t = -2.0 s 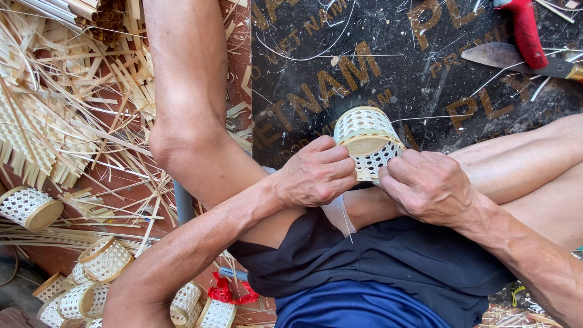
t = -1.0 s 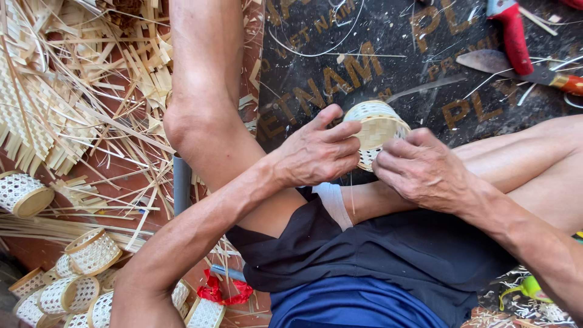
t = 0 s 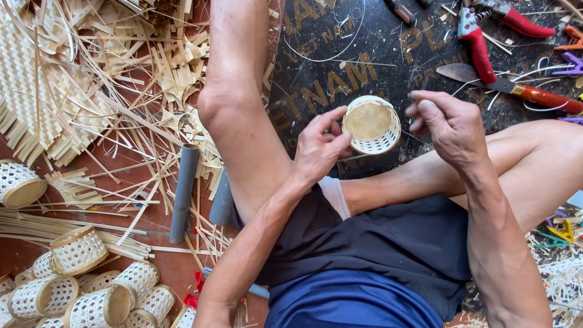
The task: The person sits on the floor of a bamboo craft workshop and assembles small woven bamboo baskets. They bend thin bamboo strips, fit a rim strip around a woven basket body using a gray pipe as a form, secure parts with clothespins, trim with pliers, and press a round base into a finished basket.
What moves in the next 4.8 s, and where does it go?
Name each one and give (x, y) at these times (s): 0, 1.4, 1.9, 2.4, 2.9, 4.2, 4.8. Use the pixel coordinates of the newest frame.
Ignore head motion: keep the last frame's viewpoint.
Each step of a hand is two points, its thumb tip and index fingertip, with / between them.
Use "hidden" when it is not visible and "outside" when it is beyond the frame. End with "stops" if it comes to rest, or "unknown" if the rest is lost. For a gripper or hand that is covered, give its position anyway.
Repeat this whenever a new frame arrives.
small woven bamboo basket: (371, 126) (374, 134) (375, 136) (370, 132) (367, 117) (364, 125) (373, 109)
left hand: (351, 133)/(348, 110) (367, 114)/(366, 106) (352, 128)/(352, 114) (349, 143)/(344, 120) (343, 128)/(339, 107) (347, 126)/(342, 113) (366, 110)/(375, 70)
right hand: (413, 108)/(405, 98) (379, 112)/(380, 107) (403, 123)/(403, 115) (393, 141)/(395, 125) (391, 123)/(392, 105) (386, 121)/(389, 114) (386, 81)/(388, 76)

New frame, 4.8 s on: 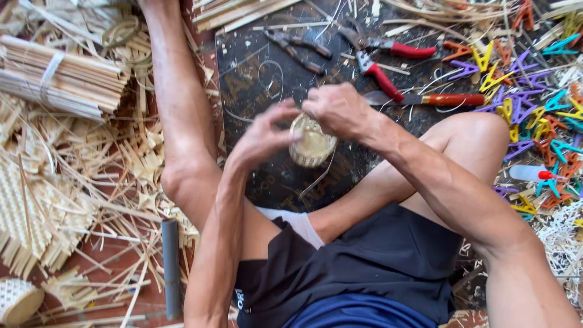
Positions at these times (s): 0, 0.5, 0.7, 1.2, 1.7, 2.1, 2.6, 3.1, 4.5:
small woven bamboo basket: (312, 141) (352, 212) (355, 227) (356, 231) (350, 228) (334, 203) (323, 166) (332, 169) (317, 158)
left hand: (304, 143)/(304, 110) (358, 225)/(342, 182) (366, 246)/(355, 202) (364, 255)/(358, 211) (357, 256)/(352, 210) (352, 241)/(324, 184) (335, 197)/(300, 152) (315, 157)/(315, 158) (346, 168)/(354, 164)
right hand: (314, 117)/(314, 113) (349, 201)/(343, 195) (357, 220)/(345, 207) (359, 229)/(346, 213) (350, 266)/(353, 256) (379, 207)/(375, 197) (349, 172)/(346, 159) (339, 160)/(346, 150) (359, 112)/(358, 112)

